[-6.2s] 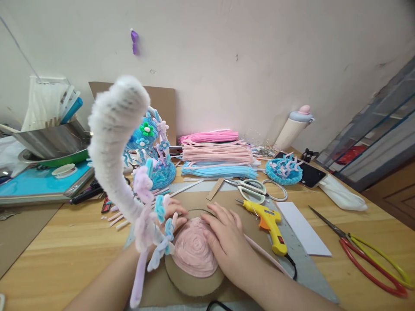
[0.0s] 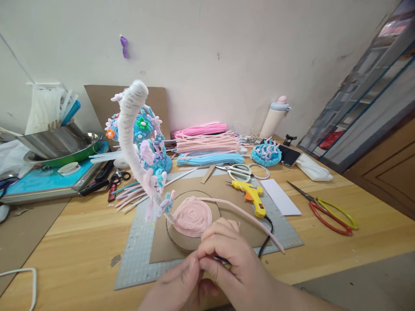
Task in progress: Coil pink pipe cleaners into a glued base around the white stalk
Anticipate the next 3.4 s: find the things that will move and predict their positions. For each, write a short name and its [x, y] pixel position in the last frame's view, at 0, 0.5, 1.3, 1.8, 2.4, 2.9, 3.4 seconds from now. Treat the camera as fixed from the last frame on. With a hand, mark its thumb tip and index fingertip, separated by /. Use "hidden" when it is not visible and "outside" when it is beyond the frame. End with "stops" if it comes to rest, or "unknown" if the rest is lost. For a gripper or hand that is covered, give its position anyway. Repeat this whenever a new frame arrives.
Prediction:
left hand: [197, 255]/[219, 257] [201, 257]/[203, 233] [191, 243]/[193, 254] [182, 243]/[187, 257] [189, 246]/[197, 245] [108, 224]/[119, 232] [105, 209]/[68, 192]
right hand: [201, 258]/[197, 268] [222, 216]/[215, 223] [225, 237]/[213, 240] [224, 234]/[208, 232] [224, 255]/[203, 244] [235, 216]/[233, 237] [231, 220]/[213, 234]

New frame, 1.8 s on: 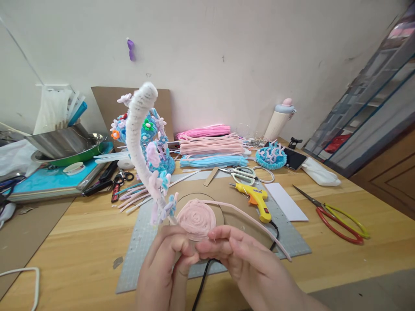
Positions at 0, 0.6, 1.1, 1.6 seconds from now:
left hand: [186, 247]/[191, 263] [194, 252]/[202, 250] [112, 226]/[123, 235] [109, 210]/[74, 193]
right hand: [230, 240]/[214, 237] [231, 263]/[209, 250] [242, 222]/[240, 243] [238, 225]/[219, 240]

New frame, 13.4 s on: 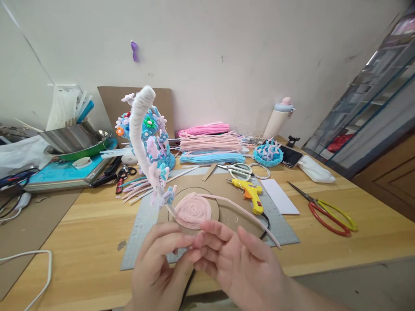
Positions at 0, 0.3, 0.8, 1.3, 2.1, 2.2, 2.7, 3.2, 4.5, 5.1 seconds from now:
left hand: [191, 252]/[190, 244] [187, 248]/[187, 256] [200, 274]/[197, 274] [199, 269]/[215, 253] [181, 257]/[214, 230] [183, 259]/[213, 229] [198, 242]/[199, 226] [211, 248]/[214, 242] [209, 256]/[211, 256] [105, 226]/[101, 235]
right hand: [233, 223]/[194, 225] [229, 223]/[190, 228] [211, 261]/[203, 253] [215, 246]/[214, 255] [219, 231]/[216, 236] [219, 231]/[216, 238] [225, 217]/[225, 227] [224, 228]/[219, 239] [214, 251]/[206, 245] [279, 202]/[283, 210]

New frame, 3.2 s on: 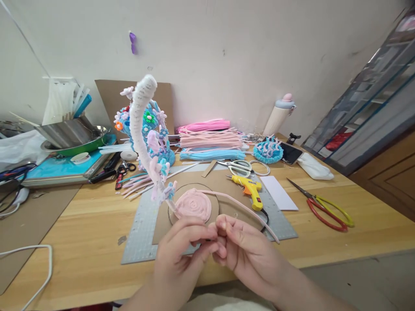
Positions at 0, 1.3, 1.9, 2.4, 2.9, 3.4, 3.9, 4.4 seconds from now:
yellow hot glue gun: [250, 189] [250, 189] [250, 189] [250, 189] [250, 189] [250, 189] [249, 187] [273, 177]
left hand: [211, 243]/[215, 236] [210, 250]/[212, 250] [104, 221]/[101, 231] [128, 222]/[111, 206] [183, 250]/[187, 243] unknown
right hand: [224, 223]/[219, 233] [215, 246]/[207, 240] [279, 198]/[283, 205] [225, 219]/[219, 216] [208, 220]/[206, 224] [183, 237]/[194, 253] [246, 192]/[258, 201] [268, 186]/[264, 188]

